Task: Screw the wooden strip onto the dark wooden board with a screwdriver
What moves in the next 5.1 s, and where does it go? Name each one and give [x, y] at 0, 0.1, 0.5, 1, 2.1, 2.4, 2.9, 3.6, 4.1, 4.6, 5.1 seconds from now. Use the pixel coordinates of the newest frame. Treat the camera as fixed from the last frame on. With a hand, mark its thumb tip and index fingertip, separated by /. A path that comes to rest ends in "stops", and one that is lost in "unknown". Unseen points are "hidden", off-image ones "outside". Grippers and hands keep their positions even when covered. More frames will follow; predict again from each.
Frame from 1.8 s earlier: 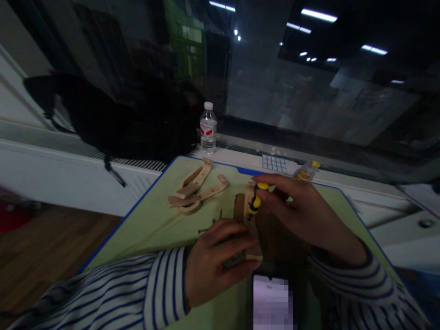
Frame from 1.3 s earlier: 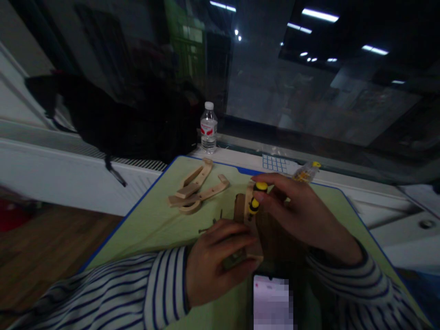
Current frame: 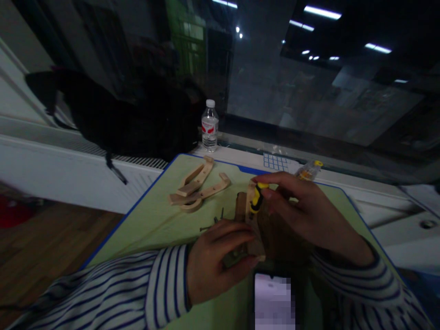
right hand: [265, 195]/[254, 183] [265, 194]/[254, 183] [262, 193]/[257, 183] [262, 197]/[257, 186] [263, 197]/[262, 186] [261, 198]/[259, 187] [267, 193]/[256, 187] [263, 195]/[259, 188] [261, 199]/[256, 191] [269, 196]/[258, 188] [264, 199]/[264, 191]

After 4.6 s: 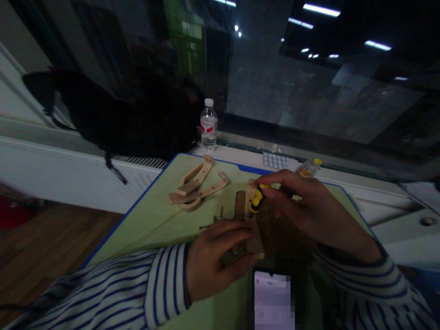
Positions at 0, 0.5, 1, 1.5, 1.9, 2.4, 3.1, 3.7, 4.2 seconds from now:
left hand: [254, 257]/[257, 238] [253, 257]/[257, 237] [248, 217]/[246, 209] [266, 204]/[253, 201] [267, 205]/[255, 204] [265, 212]/[257, 202] [266, 211]/[252, 210] [264, 211]/[251, 210] [251, 222]/[255, 209]

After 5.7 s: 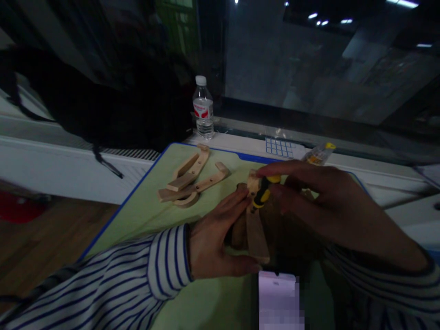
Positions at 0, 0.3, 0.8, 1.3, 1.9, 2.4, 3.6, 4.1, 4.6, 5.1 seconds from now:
left hand: [258, 275]/[254, 196] [253, 276]/[253, 197] [252, 277]/[252, 198] [252, 278]/[251, 200] [253, 278]/[251, 199] [252, 278]/[252, 199] [253, 278]/[254, 200] [255, 278]/[252, 199] [253, 279]/[253, 200] [254, 284]/[251, 197]
right hand: [277, 190]/[257, 176] [277, 191]/[259, 173] [274, 189]/[258, 172] [272, 188]/[256, 171] [271, 189]/[261, 174] [267, 187]/[257, 170] [273, 187]/[254, 173] [272, 186]/[256, 175] [270, 185]/[259, 171] [272, 195]/[250, 180]

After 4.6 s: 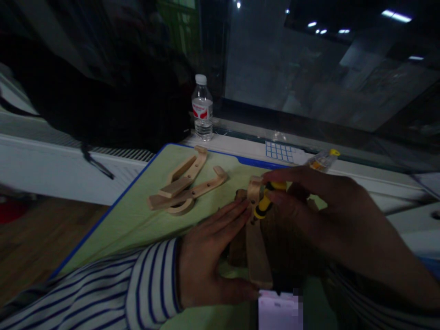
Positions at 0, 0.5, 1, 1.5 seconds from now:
right hand: [274, 197]/[262, 180] [277, 209]/[253, 192] [276, 206]/[266, 199] [268, 207]/[268, 194]

